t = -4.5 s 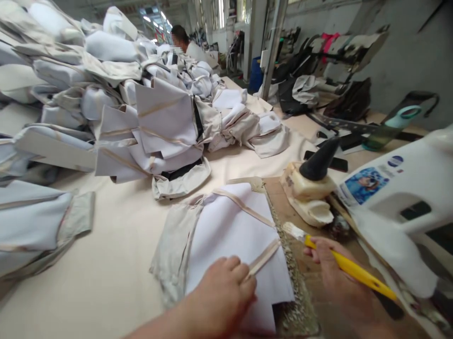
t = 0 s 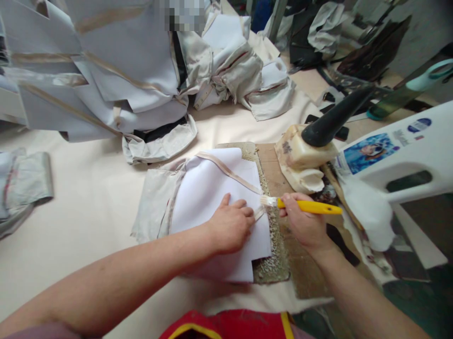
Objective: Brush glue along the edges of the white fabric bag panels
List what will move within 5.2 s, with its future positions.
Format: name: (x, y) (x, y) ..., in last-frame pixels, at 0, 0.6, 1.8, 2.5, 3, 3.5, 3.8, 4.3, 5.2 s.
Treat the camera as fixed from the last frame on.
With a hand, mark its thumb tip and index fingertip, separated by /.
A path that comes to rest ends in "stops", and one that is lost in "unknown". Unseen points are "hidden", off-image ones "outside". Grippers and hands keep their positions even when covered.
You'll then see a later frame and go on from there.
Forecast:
yellow-handled glue brush: (300, 205) (292, 224) (370, 295) (336, 234) (250, 153) (267, 154) (262, 162) (253, 154) (267, 184)
white fabric bag panel with beige lining: (207, 209) (204, 211) (162, 279) (206, 230) (198, 222) (198, 222) stops
left hand: (250, 226)/(254, 220) (245, 235)/(255, 224) (96, 293)/(142, 252) (237, 210)/(237, 188) (239, 206)/(237, 187) (238, 205)/(238, 185) (238, 204)/(237, 187) (238, 204)/(238, 187) (238, 214)/(243, 203)
right hand: (284, 197)/(282, 211) (280, 219)/(279, 231) (345, 279)/(337, 269) (333, 219)/(314, 220) (244, 150)/(243, 157) (254, 150)/(256, 158) (250, 161)/(251, 169) (244, 153)/(244, 160) (257, 181)/(258, 189)

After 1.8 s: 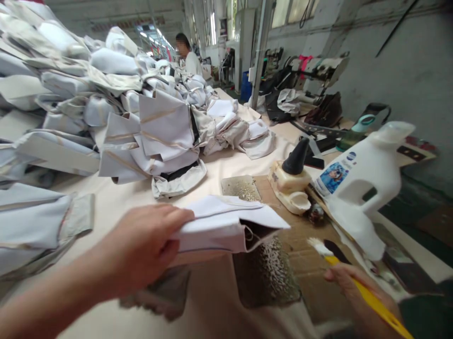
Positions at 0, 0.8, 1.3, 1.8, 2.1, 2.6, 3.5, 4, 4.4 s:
yellow-handled glue brush: (357, 285) (324, 239) (250, 183) (261, 182) (259, 189) (251, 183) (265, 204) (259, 201) (252, 187)
white fabric bag panel with beige lining: (202, 240) (220, 247) (213, 241) (213, 241) (214, 243) (212, 244) stops
left hand: (177, 237)/(190, 228) (244, 227)/(243, 211) (245, 224)/(243, 210) (244, 224)/(243, 209) (244, 223)/(242, 210) (244, 223)/(243, 210) (245, 230)/(248, 222) stops
right hand: (333, 271)/(332, 271) (318, 226)/(307, 231) (244, 181)/(245, 186) (251, 180)/(254, 186) (250, 189)/(252, 195) (245, 183)/(246, 189) (256, 203)/(259, 210) (251, 199)/(255, 207) (246, 186)/(247, 192)

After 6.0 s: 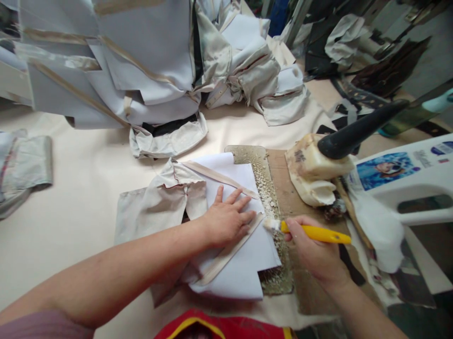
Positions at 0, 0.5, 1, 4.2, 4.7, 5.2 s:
yellow-handled glue brush: (306, 231) (287, 223) (299, 267) hidden (319, 250) (346, 280)
white fabric bag panel with beige lining: (202, 226) (203, 226) (198, 219) (72, 167) stops
left hand: (251, 231)/(256, 219) (252, 249)/(258, 235) (251, 247)/(257, 235) unknown
right hand: (286, 219)/(285, 231) (279, 215)/(278, 226) (284, 254)/(284, 268) unknown

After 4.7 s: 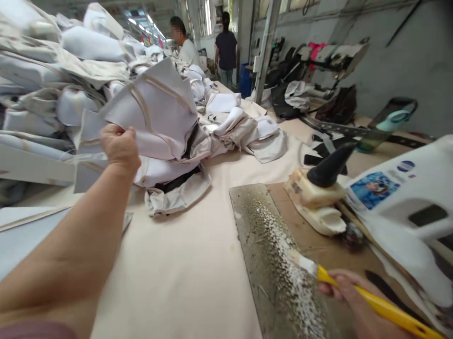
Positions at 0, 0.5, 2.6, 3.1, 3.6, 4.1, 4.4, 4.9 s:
yellow-handled glue brush: (354, 292) (397, 327) (371, 214) (374, 241) (376, 235) (375, 250) (399, 245) (345, 229)
white fabric bag panel with beige lining: hidden (230, 308) (255, 281) (244, 275) (227, 270) (228, 272) (229, 277) (229, 279)
right hand: (340, 278)/(335, 278) (365, 315)/(348, 300) (354, 210)/(351, 217) (359, 240)/(351, 235) (363, 232)/(356, 226) (360, 248)/(351, 241) (370, 238)/(365, 237) unknown

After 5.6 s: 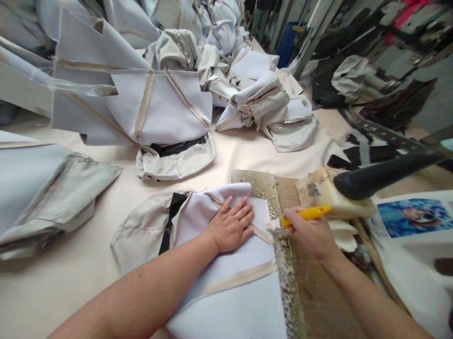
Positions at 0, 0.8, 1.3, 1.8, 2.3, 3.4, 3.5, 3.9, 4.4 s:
yellow-handled glue brush: (298, 217) (293, 197) (295, 222) (302, 239) (308, 258) (315, 293) (316, 279) (321, 320) outside
white fabric bag panel with beige lining: (203, 261) (201, 261) (205, 260) (204, 260) (204, 259) (198, 255) stops
right hand: (284, 207)/(286, 219) (283, 194)/(282, 205) (285, 217)/(285, 228) (290, 228)/(289, 238) (291, 245)/(292, 260) (296, 276)/(295, 289) (297, 270)/(294, 279) (297, 300)/(295, 312) outside

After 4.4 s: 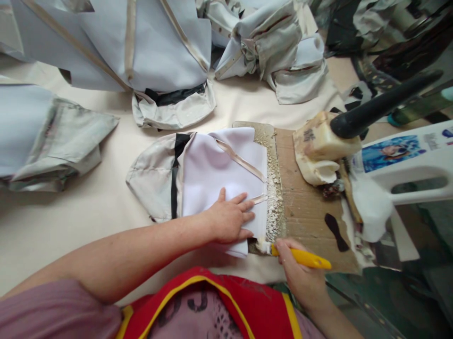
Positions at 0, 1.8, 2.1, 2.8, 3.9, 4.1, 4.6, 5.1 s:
yellow-handled glue brush: (293, 254) hidden hidden (287, 137) (296, 156) (294, 156) (289, 160) (304, 173)
white fabric bag panel with beige lining: (200, 186) (215, 192) (226, 190) (216, 185) stops
left hand: (252, 236)/(255, 218) (240, 126)/(231, 126) (258, 160)/(262, 147) (256, 174)/(258, 160) (256, 175)/(258, 161) (256, 175)/(258, 161) (255, 175)/(258, 162) (259, 182)/(264, 167)

